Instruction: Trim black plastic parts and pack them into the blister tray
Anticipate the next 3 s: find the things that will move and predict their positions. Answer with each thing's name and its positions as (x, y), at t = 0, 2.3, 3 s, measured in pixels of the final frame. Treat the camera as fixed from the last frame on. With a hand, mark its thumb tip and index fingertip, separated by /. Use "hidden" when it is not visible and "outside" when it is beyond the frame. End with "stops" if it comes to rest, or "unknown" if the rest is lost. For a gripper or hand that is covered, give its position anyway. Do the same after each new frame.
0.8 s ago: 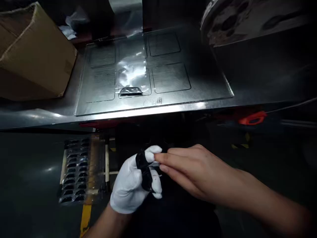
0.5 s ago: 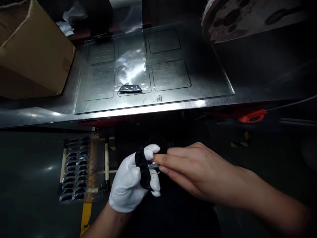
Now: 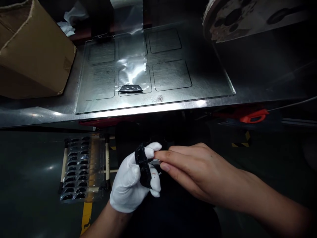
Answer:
black plastic part: (143, 165) (137, 152) (134, 152)
metal tweezers: (156, 162) (162, 147) (157, 154)
left hand: (137, 165)/(152, 150) (135, 152)/(138, 142) (134, 152)/(134, 141)
right hand: (166, 167)/(151, 156) (170, 150)/(162, 144) (168, 156)/(165, 155)

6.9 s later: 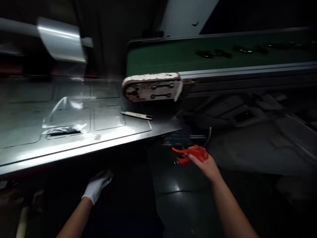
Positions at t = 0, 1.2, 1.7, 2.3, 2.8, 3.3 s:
black plastic part: (107, 176) (66, 142) (76, 123) stops
metal tweezers: (137, 115) (137, 115) (137, 115) (131, 112) (128, 115) (125, 117)
red air blow gun: (194, 154) (129, 138) hidden hidden hidden hidden
left hand: (109, 169)/(109, 169) (58, 172)/(55, 150) (71, 144)/(76, 134) (50, 122)/(55, 115) (56, 127)/(63, 120) (63, 130)/(75, 130)
right hand: (188, 155)/(188, 151) (68, 148)/(71, 150) (80, 119)/(88, 121) (132, 115)/(130, 110) (81, 121)/(78, 123) (133, 118)/(130, 113)

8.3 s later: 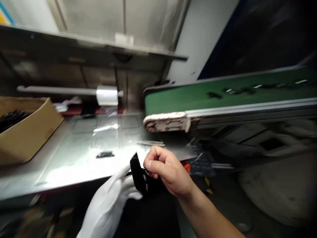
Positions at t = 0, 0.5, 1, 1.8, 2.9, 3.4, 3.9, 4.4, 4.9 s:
black plastic part: (139, 175) (120, 216) (121, 222) (119, 224) hidden hidden hidden hidden hidden
brown cardboard box: (24, 129) (24, 129) (24, 129) (24, 129) outside outside (4, 129) outside outside
pile of black plastic scraps: (11, 120) hidden hidden hidden outside outside outside outside outside
left hand: (120, 184)/(134, 174) (114, 214)/(129, 198) (114, 219)/(130, 201) (111, 223)/(128, 203) outside outside outside outside outside
right hand: (145, 161)/(150, 164) (129, 203)/(133, 209) (130, 207)/(133, 215) (128, 208)/(131, 219) unknown

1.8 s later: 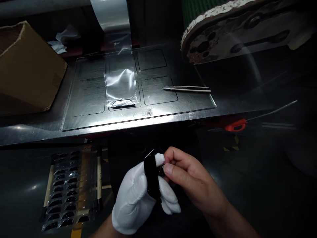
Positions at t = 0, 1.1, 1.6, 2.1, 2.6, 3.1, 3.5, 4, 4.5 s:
brown cardboard box: (29, 71) (4, 79) (8, 81) (12, 76) outside outside outside outside outside
left hand: (142, 172)/(160, 156) outside outside outside outside outside outside outside outside

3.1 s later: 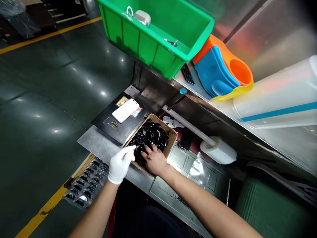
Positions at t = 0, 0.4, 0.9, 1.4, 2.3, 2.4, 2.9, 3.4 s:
pile of black plastic scraps: (150, 140) (151, 139) (147, 142) (151, 141) (148, 149) stops
left hand: (131, 151)/(135, 147) (132, 150)/(135, 146) (118, 152)/(119, 147) (130, 151)/(127, 145) (131, 148)/(131, 143) (131, 147)/(131, 142) stops
right hand: (145, 162)/(141, 150) (141, 152)/(139, 145) (156, 152)/(152, 150) (143, 161)/(146, 154) (144, 133)/(149, 124) (142, 141)/(147, 132) (144, 137)/(146, 128) (152, 136)/(151, 136)

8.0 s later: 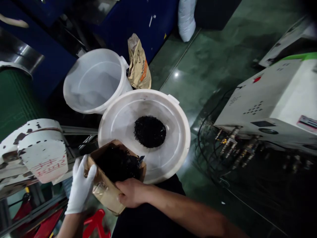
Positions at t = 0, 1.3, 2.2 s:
brown cardboard box: (116, 176) (115, 189) (114, 188)
pile of black plastic scraps: (118, 163) (118, 176) (141, 133)
left hand: (95, 165)/(87, 155) (96, 172)/(98, 167) (94, 176)/(97, 171)
right hand: (118, 197)/(118, 193) (128, 174)/(120, 169) (117, 189)/(114, 191)

